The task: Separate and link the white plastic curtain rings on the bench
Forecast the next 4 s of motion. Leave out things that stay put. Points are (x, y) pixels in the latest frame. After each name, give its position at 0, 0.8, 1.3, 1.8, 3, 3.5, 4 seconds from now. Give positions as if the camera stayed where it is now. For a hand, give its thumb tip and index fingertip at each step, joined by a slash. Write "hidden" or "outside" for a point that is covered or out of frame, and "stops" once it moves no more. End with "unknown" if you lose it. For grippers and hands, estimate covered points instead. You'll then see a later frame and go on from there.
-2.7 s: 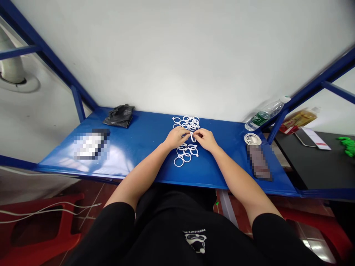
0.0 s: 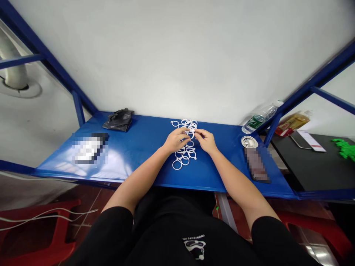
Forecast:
left hand: (190, 139)/(189, 139) (189, 137)/(189, 138) (190, 136)/(191, 136) (189, 136)/(190, 138) (183, 135)/(182, 131) (180, 132)/(179, 129) (180, 132)/(179, 128)
right hand: (194, 133)/(192, 132) (191, 136)/(189, 135) (191, 135)/(190, 135) (190, 136)/(190, 137) (194, 137)/(190, 130) (194, 137)/(194, 139) (195, 131)/(197, 133)

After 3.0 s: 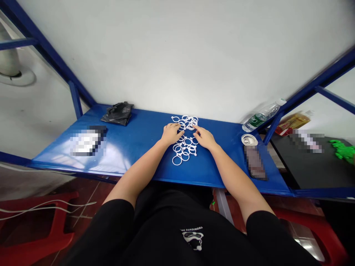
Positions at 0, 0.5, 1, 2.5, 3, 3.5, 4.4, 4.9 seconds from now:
left hand: (183, 131)/(182, 127) (180, 128)/(179, 125) (180, 128)/(179, 124) (188, 130)/(189, 129) (189, 131)/(190, 131) (189, 132)/(189, 133) stops
right hand: (194, 133)/(191, 126) (194, 134)/(194, 136) (196, 127)/(198, 129) (196, 129)/(194, 126) (192, 131)/(189, 129) (191, 132)/(190, 132) stops

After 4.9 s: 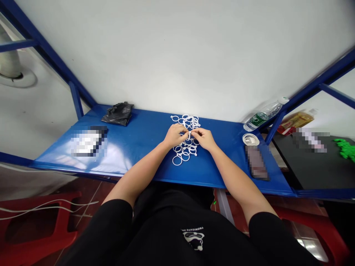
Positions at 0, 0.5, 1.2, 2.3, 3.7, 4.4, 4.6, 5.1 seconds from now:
white plastic curtain ring: hidden (194, 127) (189, 131) (191, 134) hidden hidden hidden hidden
left hand: (187, 132)/(187, 135) (188, 131)/(185, 135) (188, 129)/(189, 128) (190, 133)/(189, 134) (193, 138)/(197, 129) (191, 132)/(193, 131) (191, 132)/(192, 132) (187, 132)/(188, 132)

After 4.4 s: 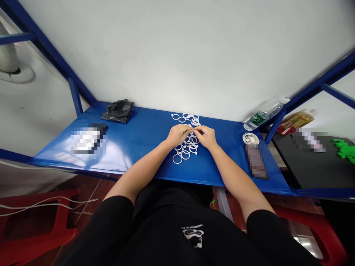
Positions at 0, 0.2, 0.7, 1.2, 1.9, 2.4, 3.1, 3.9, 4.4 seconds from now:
white plastic curtain ring: hidden hidden hidden hidden (181, 124) (180, 124) (192, 130) stops
left hand: (192, 130)/(193, 130) (192, 130)/(193, 130) (188, 131)/(188, 131) (186, 128)/(187, 130) (182, 128)/(182, 126) (181, 127)/(181, 124) (190, 131)/(193, 130) (191, 131)/(191, 131) (191, 131)/(190, 132)

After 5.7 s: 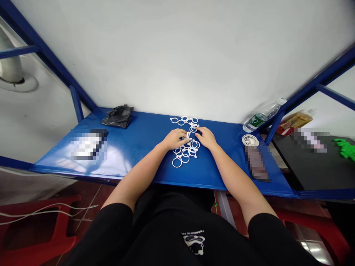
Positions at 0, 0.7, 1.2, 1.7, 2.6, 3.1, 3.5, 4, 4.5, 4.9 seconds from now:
white plastic curtain ring: (194, 129) (194, 129) (184, 130) (185, 131) (186, 135) (186, 132) (184, 130) (189, 133) stops
white plastic curtain ring: hidden (196, 129) (185, 129) (186, 128) (191, 132) (200, 129) (197, 128) hidden hidden hidden
right hand: (196, 133)/(194, 128) (194, 133)/(194, 123) (188, 139)/(184, 127) (189, 139)/(186, 126) (190, 136)/(188, 129) (201, 127)/(199, 128) (200, 127)/(200, 125) (192, 133)/(190, 132) (191, 133)/(188, 133) (191, 135)/(188, 135)

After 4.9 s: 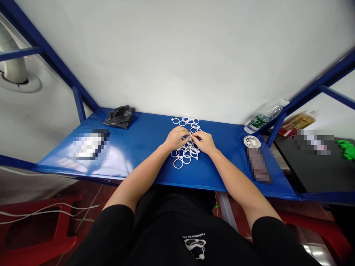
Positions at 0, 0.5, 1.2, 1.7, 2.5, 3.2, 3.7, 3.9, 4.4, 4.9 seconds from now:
white plastic curtain ring: hidden hidden (194, 130) (194, 131) (190, 134) (192, 134) (189, 134) (191, 135) (191, 137) (190, 134)
left hand: (191, 136)/(191, 136) (189, 133)/(188, 134) (194, 142)/(191, 144) (189, 134)/(190, 134) (187, 134)/(188, 134) (185, 132)/(187, 130) (188, 131)/(190, 131) (190, 134)/(192, 134) (191, 137)/(192, 136) (189, 133)/(190, 133)
right hand: (192, 136)/(190, 136) (195, 134)/(193, 134) (198, 135)/(198, 131) (196, 134)/(195, 135) (192, 137)/(190, 134) (193, 137)/(191, 138) (191, 138)/(188, 134) (192, 135)/(190, 133) (193, 135)/(190, 136) (195, 132)/(193, 131)

